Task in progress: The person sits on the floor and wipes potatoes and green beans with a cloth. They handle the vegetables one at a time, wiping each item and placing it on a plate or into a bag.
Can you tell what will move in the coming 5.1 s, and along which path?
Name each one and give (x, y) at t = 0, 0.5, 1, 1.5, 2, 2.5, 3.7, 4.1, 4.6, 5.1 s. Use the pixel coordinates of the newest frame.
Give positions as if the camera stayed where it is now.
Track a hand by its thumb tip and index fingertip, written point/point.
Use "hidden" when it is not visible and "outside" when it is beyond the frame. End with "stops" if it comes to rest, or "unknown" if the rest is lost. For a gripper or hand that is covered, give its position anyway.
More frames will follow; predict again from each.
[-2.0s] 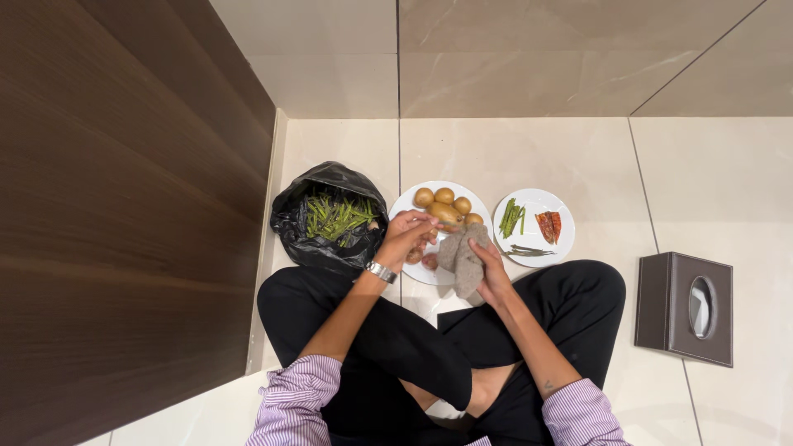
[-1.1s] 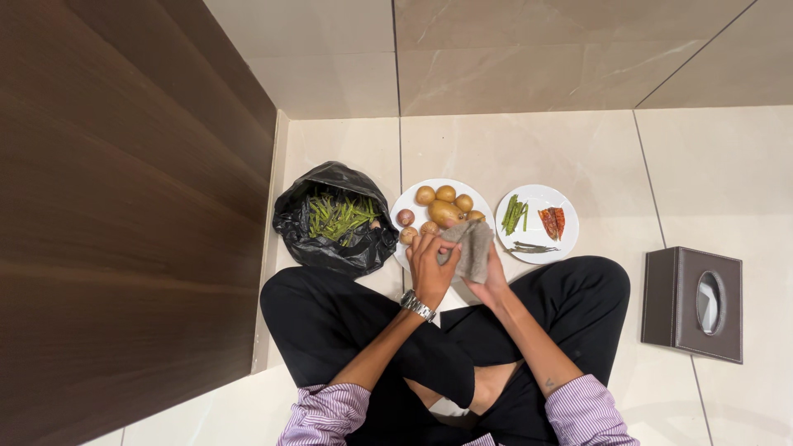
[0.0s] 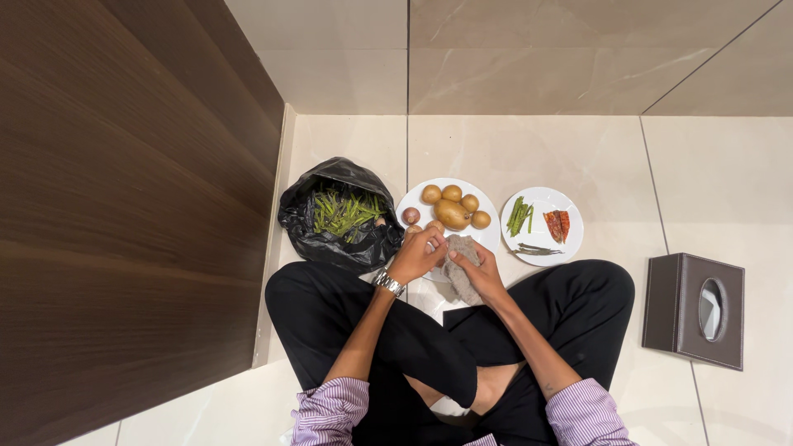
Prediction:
grey-brown cloth: (461, 269) (476, 262) (461, 257) (478, 249) (463, 257) (462, 256) (467, 268) (465, 260) (459, 260) (466, 263)
thin dark green pod: (447, 248) (428, 215) (465, 244) (450, 236) (465, 249) (463, 240) (454, 244) (440, 241) (455, 245) (449, 244)
left hand: (446, 247)/(442, 249) (411, 213)/(410, 217) (448, 236)/(445, 246) (437, 226)/(436, 236) (448, 238)/(442, 244) (447, 239)/(447, 245) (452, 253)/(445, 252) (434, 229)/(430, 231) (441, 240)/(441, 247) (432, 235)/(433, 242)
right hand: (453, 253)/(449, 247) (471, 246)/(467, 246) (465, 268)/(460, 237) (489, 237)/(463, 230) (457, 260)/(456, 244) (455, 257)/(455, 247) (466, 265)/(460, 257) (460, 257)/(458, 244) (454, 260)/(453, 241) (457, 263)/(461, 247)

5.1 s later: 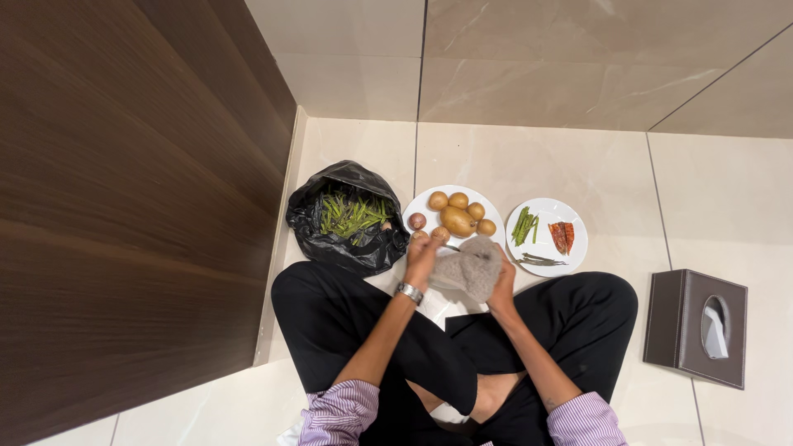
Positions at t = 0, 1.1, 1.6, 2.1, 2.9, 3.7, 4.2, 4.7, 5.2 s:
grey-brown cloth: (473, 269) (476, 271) (469, 275) (480, 269) (460, 276) (464, 280) (466, 279) (457, 282) (470, 285)
thin dark green pod: (456, 249) (434, 236) (464, 269) (460, 263) (451, 244) (461, 261) (451, 241) (459, 264) (446, 251)
left hand: (439, 239)/(440, 246) (423, 222)/(423, 223) (458, 247)/(444, 254) (459, 247)/(448, 253) (440, 233)/(436, 235) (458, 250)/(455, 248) (439, 231)/(441, 230) (455, 252)/(454, 250) (432, 239)/(432, 237)
right hand: (465, 269)/(469, 253) (468, 275)/(468, 245) (478, 264)/(468, 258) (501, 249)/(475, 249) (462, 261)/(453, 265) (467, 266)/(456, 263) (473, 261)/(460, 265) (468, 266)/(460, 259) (464, 269)/(461, 274)

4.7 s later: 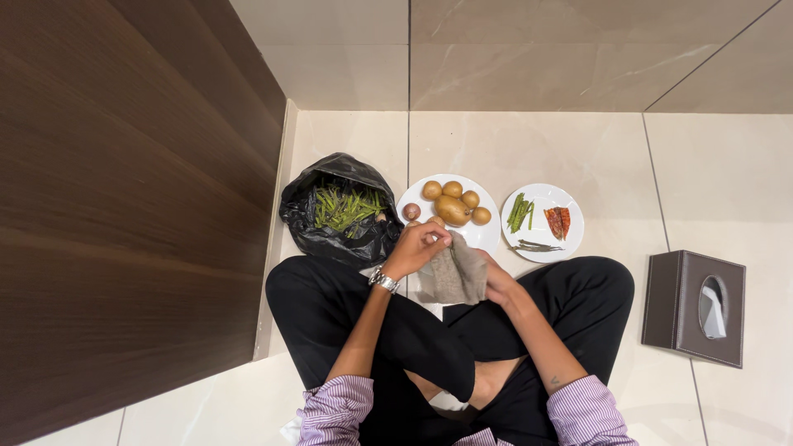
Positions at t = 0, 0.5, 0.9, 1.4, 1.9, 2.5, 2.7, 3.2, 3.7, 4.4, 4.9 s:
grey-brown cloth: (455, 271) (466, 273) (463, 303) (460, 306) (466, 304) (468, 277) (517, 250) (517, 249) (516, 248) stops
thin dark green pod: (454, 253) (440, 240) (503, 225) (549, 234) (547, 241) (541, 244) stops
left hand: (450, 241)/(449, 239) (426, 229)/(427, 227) (502, 203)/(501, 204) (537, 220)/(538, 219) (524, 234)/(530, 232) (355, 194)/(351, 192) (345, 217)/(335, 195) (350, 204)/(350, 200) (350, 208)/(344, 200) (360, 219)/(359, 196) (340, 196)/(341, 194)
right hand: (465, 255)/(457, 248) (459, 258)/(458, 263) (453, 296)/(450, 290) (452, 293)/(444, 273) (453, 287)/(449, 271) (475, 254)/(469, 247) (536, 233)/(518, 236) (541, 226)/(524, 215) (542, 223)/(519, 214) (540, 224)/(518, 215) (534, 224)/(514, 216)

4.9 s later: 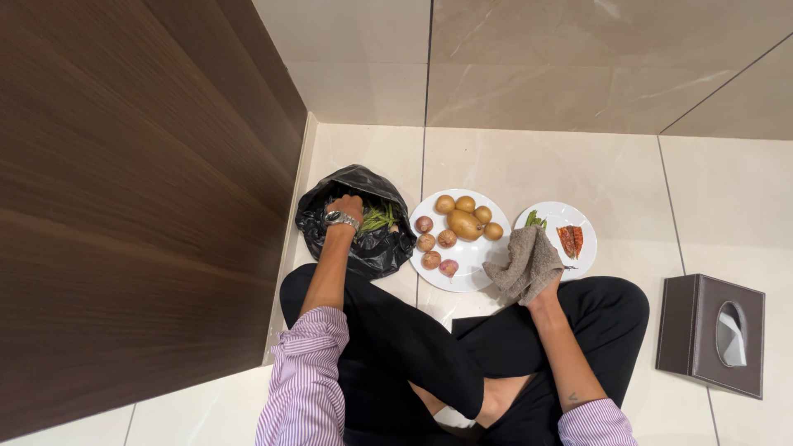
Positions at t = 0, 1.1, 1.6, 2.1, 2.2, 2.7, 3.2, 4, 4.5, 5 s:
grey-brown cloth: (523, 265) (481, 279) (492, 270) (475, 278) (473, 278) (472, 278) (493, 269) (475, 281) stops
left hand: (355, 208)/(355, 206) (471, 272)/(467, 271) (469, 264)/(467, 264) (465, 267)/(464, 266) (463, 262)/(461, 262) (462, 268)/(462, 265) (471, 268)/(470, 271) (470, 271)/(468, 267) (460, 257)/(461, 252) (450, 243)/(450, 241)
right hand: (547, 243)/(527, 235) (483, 260)/(472, 265) (503, 250)/(488, 252) (472, 266)/(465, 262) (475, 265)/(465, 262) (475, 261)/(465, 266) (503, 249)/(493, 248) (482, 257)/(468, 263) (468, 266)/(460, 270) (472, 265)/(461, 271)

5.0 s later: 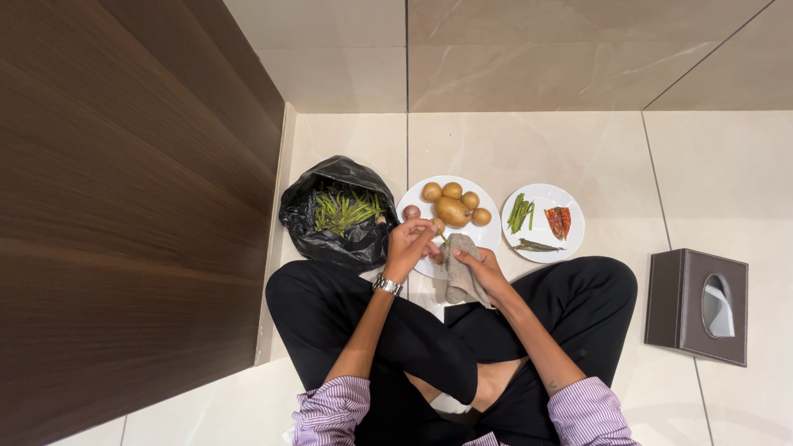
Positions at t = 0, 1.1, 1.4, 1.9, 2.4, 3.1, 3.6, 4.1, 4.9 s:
grey-brown cloth: (462, 271) (463, 264) (457, 268) (458, 271) (460, 268) (457, 271) (474, 260) (457, 271) (474, 262)
light green bean: (442, 237) (449, 232) (456, 236) (459, 241) (460, 241) (451, 251) (456, 244) (460, 237) (462, 248)
left hand: (435, 230)/(435, 228) (454, 250)/(445, 246) (453, 257)/(453, 247) (453, 263)/(453, 254) (456, 251)/(452, 263) (449, 259)/(447, 258) (453, 264)/(450, 267) (453, 252)/(453, 253) (456, 263)/(452, 264)
right hand: (458, 251)/(447, 258) (482, 242)/(462, 243) (467, 250)/(456, 248) (465, 246)/(454, 250) (467, 246)/(455, 249) (457, 250)/(448, 256) (479, 238)/(470, 242) (479, 241)/(455, 244) (480, 240)/(470, 239)

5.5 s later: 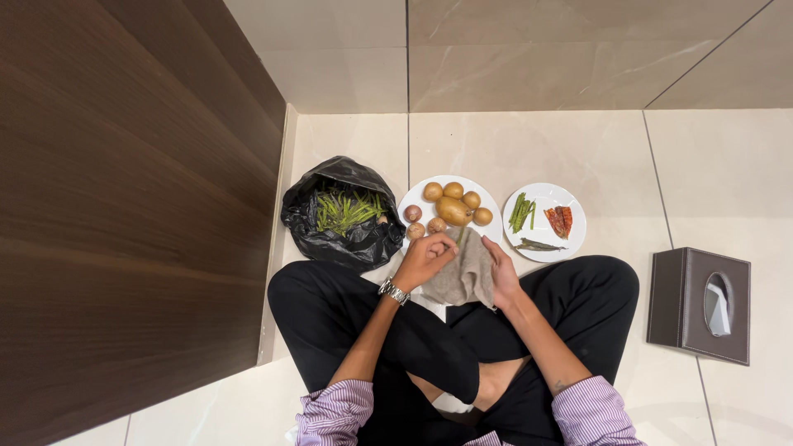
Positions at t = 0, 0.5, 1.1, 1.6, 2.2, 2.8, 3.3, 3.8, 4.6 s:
light green bean: (460, 240) (463, 240) (450, 245) (447, 251) (448, 256) (447, 265) (446, 275) (441, 260) (444, 262)
right hand: (485, 240)/(465, 242) (465, 246)/(456, 253) (455, 256)/(447, 261) (455, 255)/(446, 258) (457, 255)/(447, 260) (458, 258)/(449, 262) (465, 254)/(451, 257) (459, 252)/(445, 255) (462, 245)/(442, 254)

